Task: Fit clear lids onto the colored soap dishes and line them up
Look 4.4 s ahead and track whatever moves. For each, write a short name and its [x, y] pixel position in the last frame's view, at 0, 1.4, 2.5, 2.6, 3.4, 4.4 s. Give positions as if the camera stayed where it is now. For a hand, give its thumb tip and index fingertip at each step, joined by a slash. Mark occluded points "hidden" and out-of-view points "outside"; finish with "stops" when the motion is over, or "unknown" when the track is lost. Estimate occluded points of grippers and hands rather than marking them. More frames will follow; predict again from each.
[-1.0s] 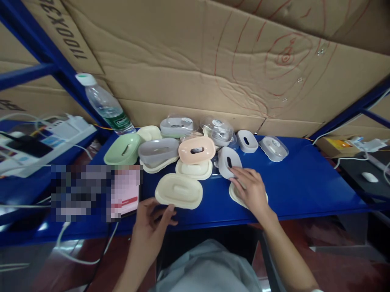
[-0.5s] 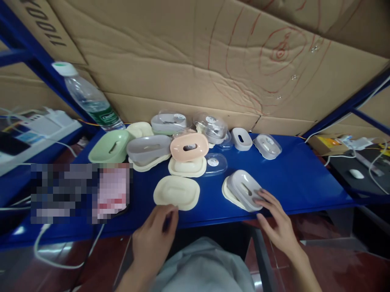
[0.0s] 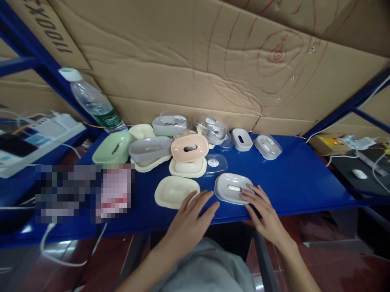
gray soap dish: [233, 189] [207, 199] [281, 174] stops
clear lid: [214, 165] [210, 197] [281, 170] stops
cream soap dish base: [177, 192] [177, 192] [189, 207] [191, 207] [197, 210] hidden
gray soap dish: [242, 140] [242, 140] [242, 139] [242, 139] [205, 196] [194, 199]
left hand: [207, 212]/[218, 205] [202, 216]/[204, 201] [181, 222]/[196, 214] [181, 222]/[196, 213] [188, 217]/[195, 204] [169, 177]/[175, 167]
right hand: [248, 207]/[239, 197] [218, 217]/[214, 200] [236, 154]/[240, 142] [233, 150]/[239, 140] [221, 217]/[211, 206] [211, 215]/[206, 198]

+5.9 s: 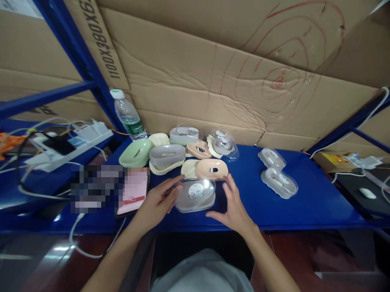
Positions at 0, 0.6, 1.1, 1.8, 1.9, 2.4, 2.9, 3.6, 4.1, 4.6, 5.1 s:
gray soap dish: [196, 197] [198, 199] [207, 209] [280, 195] [281, 189] [285, 184] stops
clear lid: [196, 192] [198, 195] [207, 206] [281, 193] [282, 187] [286, 182] stops
peach soap dish: [212, 170] [212, 170] [212, 170] [212, 170] [212, 170] [213, 173] [205, 194] [205, 194] [206, 191] [208, 191] [210, 189]
cream soap dish base: [193, 170] [193, 170] [193, 170] [193, 170] [193, 170] [202, 178] [205, 203] hidden hidden hidden hidden
gray soap dish: [167, 156] [167, 156] [167, 156] [167, 156] [167, 156] [167, 156] [167, 156] [167, 156] [175, 155] [191, 163] [178, 169]
cream soap dish base: [165, 169] [165, 169] [165, 169] [165, 169] [165, 169] [165, 169] [165, 169] [165, 169] [177, 167] [173, 172] [165, 182]
left hand: [183, 187]/[186, 177] [188, 212]/[188, 187] [191, 225]/[195, 198] [194, 215]/[198, 205] [194, 214]/[198, 205] [195, 196]/[198, 184] [196, 210]/[203, 192] [194, 207]/[201, 191] [172, 172]/[172, 166] [183, 167]/[184, 161] [210, 157]/[210, 147]
right hand: [207, 212]/[219, 183] [206, 210]/[202, 192] [216, 227]/[211, 207] [279, 208]/[288, 196] [279, 201]/[288, 189] [223, 188]/[218, 175] [208, 213]/[204, 203] [208, 210]/[202, 202] [210, 207]/[203, 198] [210, 206]/[204, 197] [212, 206]/[207, 192]

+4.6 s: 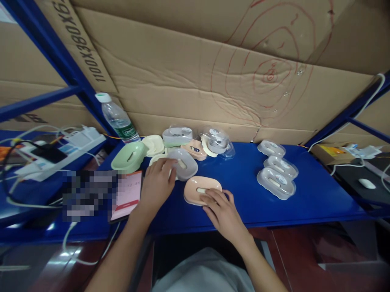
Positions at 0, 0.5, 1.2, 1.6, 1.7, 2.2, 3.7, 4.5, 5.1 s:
peach soap dish: [202, 191] [204, 189] [205, 189] [203, 192] [204, 191] [203, 193] [273, 191] [276, 194] [276, 194]
clear lid: [179, 133] [179, 133] [179, 157] [201, 189] [203, 185] [203, 190] [274, 189] [278, 190] [278, 190]
gray soap dish: [182, 164] [165, 172] [165, 172] [165, 172] [165, 172] [165, 172] [167, 172] [216, 183] [207, 191]
cream soap dish base: [164, 175] [152, 186] [152, 186] [152, 186] [152, 186] [152, 186] [158, 186] [180, 190] [205, 205]
left hand: [176, 168]/[178, 162] [204, 156]/[204, 146] [181, 162]/[174, 155] [190, 174]/[192, 168] [191, 173]/[194, 168] [193, 204]/[197, 192] [174, 192]/[174, 183] [180, 206]/[187, 196] [190, 208]/[199, 199]
right hand: [206, 206]/[200, 197] [208, 205]/[202, 193] [211, 202]/[218, 179] [210, 210]/[210, 189] [212, 205]/[210, 187] [211, 207]/[207, 190] [277, 204]/[278, 188] [222, 205]/[215, 192] [223, 207]/[208, 198]

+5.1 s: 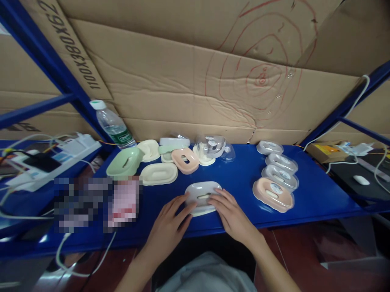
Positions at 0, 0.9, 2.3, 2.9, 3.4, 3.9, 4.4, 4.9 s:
peach soap dish: [273, 195] [273, 195] [273, 195] [273, 195] [280, 199] [277, 198] [282, 200] [282, 200]
clear lid: [274, 191] [274, 191] [274, 191] [274, 191] [281, 196] [279, 195] [283, 196] [283, 196]
gray soap dish: [203, 195] [204, 200] [203, 198] [200, 200] [232, 203] [251, 169] [257, 161] [257, 161]
clear lid: [210, 145] [210, 145] [202, 193] [200, 195] [232, 199] [252, 166] [258, 158] [258, 158]
gray soap dish: [214, 147] [214, 147] [214, 147] [214, 147] [214, 147] [214, 147] [221, 168] [223, 173]
clear lid: hidden hidden [217, 166] [217, 166] [217, 166] [217, 166] [217, 167] [207, 182]
left hand: [187, 214]/[197, 204] [203, 162]/[195, 152] [191, 212]/[198, 199] [195, 213]/[197, 198] [225, 212]/[228, 202] [260, 184]/[260, 172] [213, 182]/[217, 166] [190, 195]/[191, 183]
right hand: [221, 211]/[206, 203] [214, 213]/[209, 198] [218, 208]/[216, 190] [222, 212]/[219, 193] [286, 216]/[294, 199] [283, 206]/[289, 190] [255, 205]/[258, 185] [223, 199]/[220, 181]

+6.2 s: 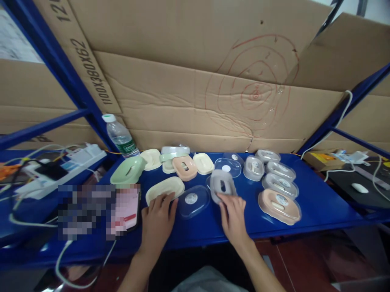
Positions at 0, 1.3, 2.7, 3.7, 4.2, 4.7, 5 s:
gray soap dish: [222, 186] [211, 209] [197, 219] [194, 222] [192, 220] [193, 221] [195, 221]
cream soap dish base: [165, 191] [188, 217] hidden hidden hidden hidden hidden
clear lid: [194, 201] [194, 201] [203, 198] [194, 216] [192, 215] [194, 216] [195, 215]
left hand: [174, 200]/[173, 193] [185, 232]/[181, 209] [185, 234]/[179, 207] [183, 237]/[180, 218] [181, 235]/[177, 217] [183, 237]/[180, 218] [184, 237]/[180, 219]
right hand: [225, 202]/[219, 193] [222, 208]/[221, 195] [220, 218]/[216, 201] [204, 238]/[198, 217] [203, 234]/[194, 211] [206, 221]/[198, 202] [200, 241]/[197, 205]

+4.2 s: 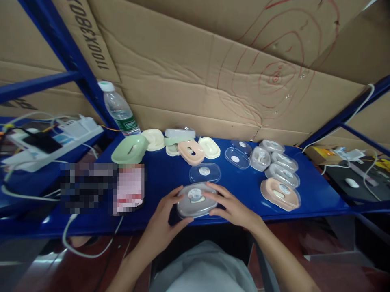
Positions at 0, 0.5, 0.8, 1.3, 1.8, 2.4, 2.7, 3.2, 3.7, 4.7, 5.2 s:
phone with dark screen: [88, 187] [88, 187] [88, 187] [88, 187] [99, 177] [91, 186] [93, 187] [91, 187] stops
phone with pink screen: [130, 188] [130, 188] [130, 188] [130, 188] [130, 188] [130, 188] [130, 188] [130, 188] [130, 188] [128, 190] [135, 178]
left hand: [188, 216]/[184, 198] [189, 217]/[187, 200] [190, 217]/[187, 201] [190, 215]/[188, 198] [109, 191]/[113, 176] [79, 200]/[75, 196] [71, 209]/[76, 197] unknown
right hand: [210, 215]/[201, 194] [213, 204]/[205, 186] [206, 222]/[204, 189] [205, 219]/[203, 188] [207, 216]/[206, 187] stops

